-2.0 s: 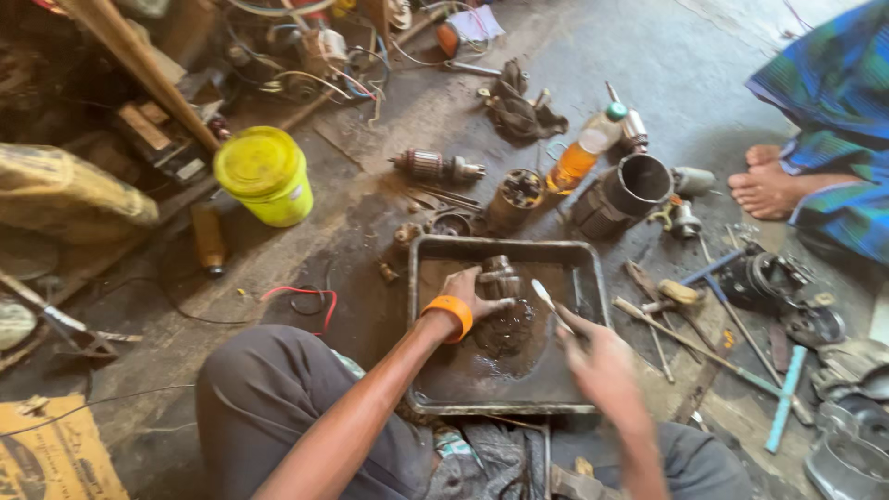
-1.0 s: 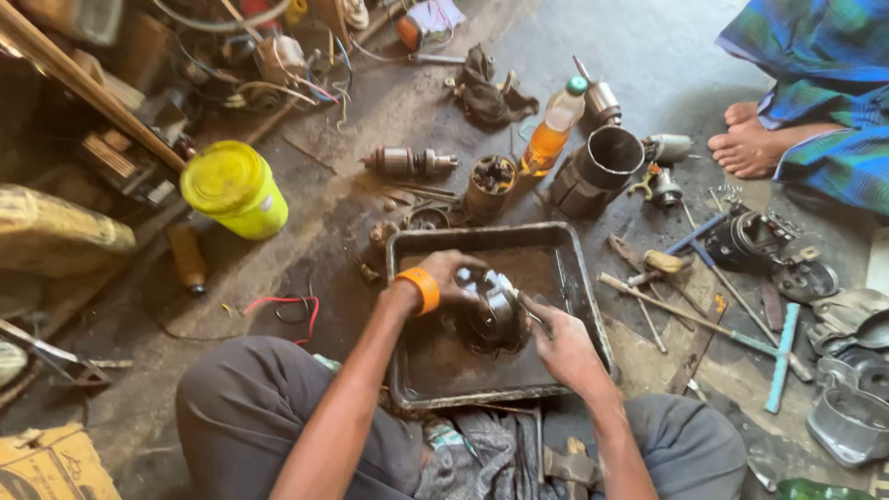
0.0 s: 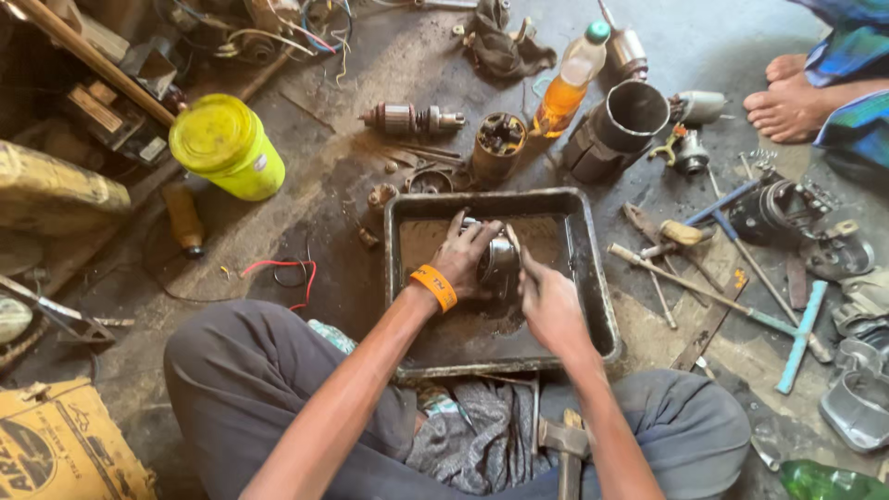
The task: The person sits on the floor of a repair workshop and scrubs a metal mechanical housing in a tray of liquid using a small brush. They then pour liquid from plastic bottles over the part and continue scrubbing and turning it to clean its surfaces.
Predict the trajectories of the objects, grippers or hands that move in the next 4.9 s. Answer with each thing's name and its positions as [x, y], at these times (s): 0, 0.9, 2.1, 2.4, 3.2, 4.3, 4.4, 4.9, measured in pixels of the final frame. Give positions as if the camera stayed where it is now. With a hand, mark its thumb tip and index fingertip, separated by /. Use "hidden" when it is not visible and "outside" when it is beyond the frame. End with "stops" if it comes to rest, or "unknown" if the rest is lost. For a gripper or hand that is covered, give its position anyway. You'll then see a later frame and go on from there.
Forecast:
metal mechanical housing: [493, 261] [503, 263] [504, 261] [486, 250] [489, 263] [485, 251] [487, 241] [499, 247]
small white toothbrush: [520, 254] [530, 263] [537, 264] [524, 285] [517, 269] [514, 272] [516, 279] [511, 256]
left hand: [490, 297]/[499, 222] [498, 293]/[501, 215] [501, 292]/[503, 218] [499, 266]/[461, 213] [504, 260]/[465, 236] [493, 227]/[450, 208] [493, 229]/[457, 212] [505, 215]/[487, 204]
right hand: [528, 290]/[529, 264] [543, 299]/[537, 268] [549, 291]/[546, 262] [537, 311]/[537, 289] [521, 289]/[521, 269] [518, 291]/[520, 274] [527, 297]/[525, 275] [524, 286]/[515, 252]

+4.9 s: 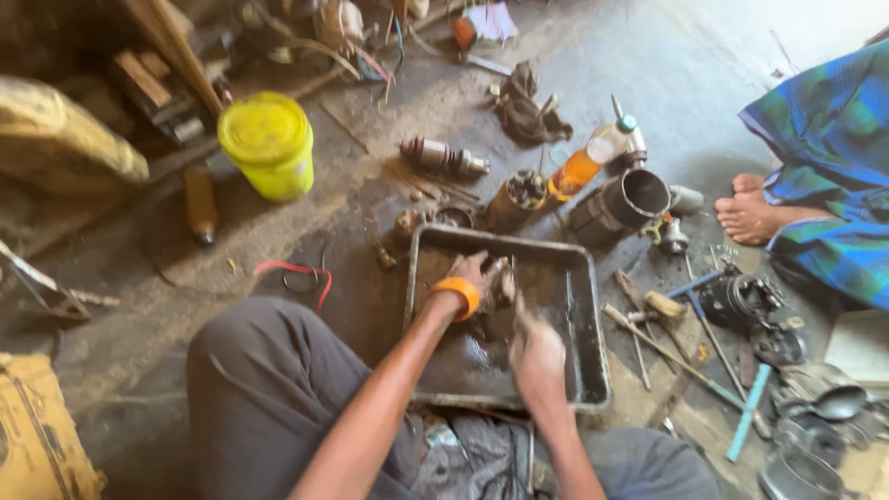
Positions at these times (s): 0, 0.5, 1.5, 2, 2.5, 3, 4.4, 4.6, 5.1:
metal mechanical housing: [493, 289] [494, 290] [501, 292] [502, 304] [512, 309] [503, 301] [481, 306] [476, 295] [481, 279]
small white toothbrush: [514, 300] [510, 306] [525, 288] [529, 303] [534, 308] [528, 317] [524, 303] [511, 295] [524, 329]
left hand: [506, 260]/[487, 247] [504, 258]/[485, 249] [490, 314]/[492, 252] [504, 319]/[498, 259] [502, 331]/[522, 277] [496, 330]/[512, 271] [479, 276]/[459, 278] [474, 269]/[454, 275] [473, 262]/[444, 260]
right hand: [522, 330]/[518, 296] [516, 332]/[517, 304] [527, 314]/[528, 293] [541, 321]/[540, 304] [539, 341]/[535, 312] [532, 347]/[535, 306] [536, 325]/[531, 299] [520, 316]/[514, 297] [533, 346]/[526, 320]

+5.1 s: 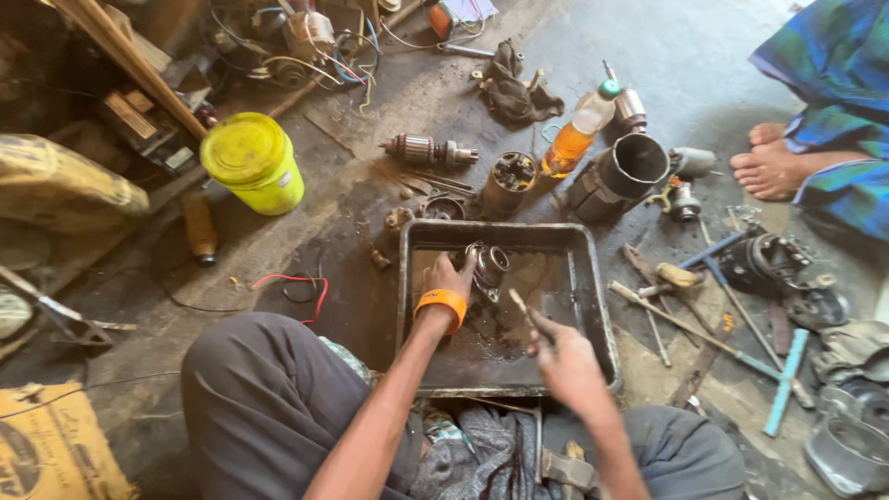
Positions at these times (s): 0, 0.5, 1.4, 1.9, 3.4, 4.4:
metal mechanical housing: [486, 269] [492, 273] [504, 280] [506, 279] [504, 285] [498, 281]
small white toothbrush: [529, 315] [521, 318] [531, 310] [555, 321] [509, 317] [530, 306]
left hand: [475, 253]/[448, 254] [488, 267]/[456, 253] [480, 249]/[474, 272] [490, 245]/[470, 256] [504, 256]/[483, 264] [479, 255]/[467, 268]
right hand: [540, 332]/[532, 306] [526, 336]/[523, 316] [549, 340]/[538, 310] [564, 330]/[559, 312] [529, 335]/[517, 313] [540, 318]/[539, 299]

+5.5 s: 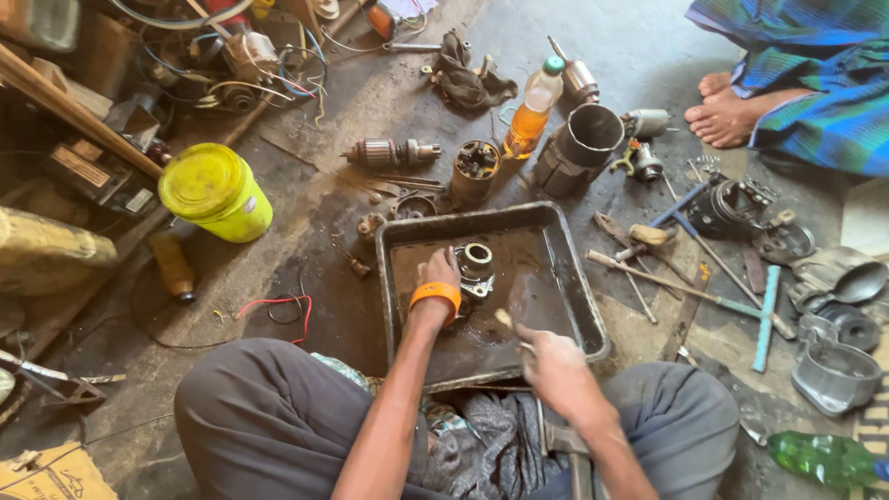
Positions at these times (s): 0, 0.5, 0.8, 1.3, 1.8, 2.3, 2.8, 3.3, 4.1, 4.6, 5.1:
metal mechanical housing: [472, 274] [472, 268] [474, 263] [481, 267] [497, 273] [508, 271] [481, 244] [482, 236] [493, 298] [504, 300] [505, 291]
small white toothbrush: [518, 333] [552, 353] [537, 327] [570, 346] stops
green-capped plastic bottle of amber liquid: [532, 110] [532, 110] [532, 110] [532, 110] [532, 110] [532, 110] [535, 108] [594, 55] [607, 305] [578, 288] [600, 290]
left hand: [453, 244]/[449, 254] [477, 243]/[446, 233] [495, 287]/[458, 238] [470, 229]/[478, 232] [460, 240]/[479, 229] [464, 240]/[487, 228] [429, 219]/[455, 209] [443, 211]/[475, 197] [477, 261]/[506, 268] [485, 263]/[497, 262] [503, 278]/[500, 260]
right hand: [524, 351]/[522, 323] [572, 393]/[584, 358] [571, 364]/[588, 334] [590, 374]/[596, 336] [604, 379]/[614, 352] [606, 342]/[610, 312] [523, 96]/[600, 58] [622, 39]/[655, 11] [618, 340]/[614, 254] [607, 317]/[572, 242] [634, 320]/[590, 242]

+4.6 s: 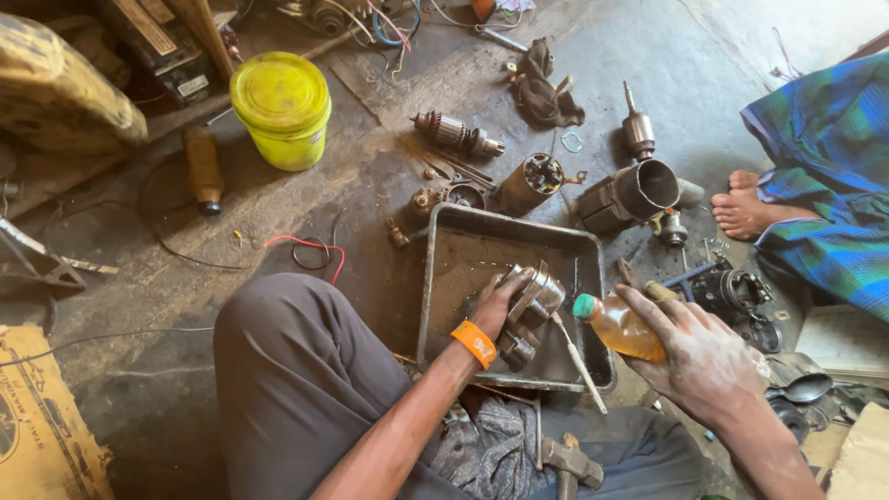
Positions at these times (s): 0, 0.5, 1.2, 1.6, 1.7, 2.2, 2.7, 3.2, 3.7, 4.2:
metal mechanical housing: [528, 312] [532, 305] [542, 306] [545, 318] [544, 321] [549, 319] [531, 295] [535, 288] [526, 279] [534, 281]
green-capped plastic bottle of amber liquid: [628, 328] [642, 335] [662, 310] [648, 321] [653, 309] [634, 326] [636, 349] [642, 352] [623, 335] [626, 332]
left hand: [525, 273]/[529, 275] [537, 293]/[532, 273] [545, 300]/[545, 270] [534, 278]/[540, 283] [528, 275]/[538, 294] [538, 287]/[537, 282] [541, 286]/[523, 265] [521, 266]/[519, 252] [533, 272]/[533, 260] [542, 277]/[505, 264]
right hand: [631, 359]/[628, 283] [650, 369]/[637, 288] [669, 355]/[661, 271] [662, 361]/[651, 279] [666, 356]/[653, 270] [656, 368]/[637, 287] [634, 391]/[640, 311] [639, 393]/[656, 312] [632, 380]/[628, 293] [642, 374]/[637, 288]

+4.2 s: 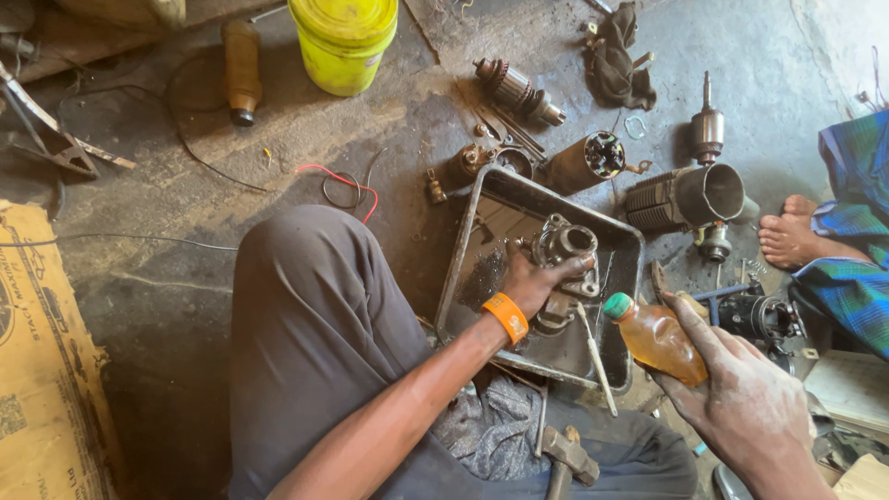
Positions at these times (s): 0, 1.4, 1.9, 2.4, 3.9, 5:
metal mechanical housing: [564, 267] [586, 278] [596, 287] [600, 288] [583, 293] [520, 284]
green-capped plastic bottle of amber liquid: [661, 342] [688, 327] [707, 318] [712, 312] [709, 335] [714, 386]
left hand: [579, 265]/[535, 243] [593, 319]/[574, 243] [580, 323]/[584, 259] [579, 326]/[583, 262] [583, 283]/[547, 252] [476, 178]/[515, 207]
right hand: [661, 385]/[680, 298] [686, 368]/[708, 282] [701, 363]/[728, 278] [712, 359]/[737, 271] [713, 384]/[734, 294] [709, 365]/[767, 385]

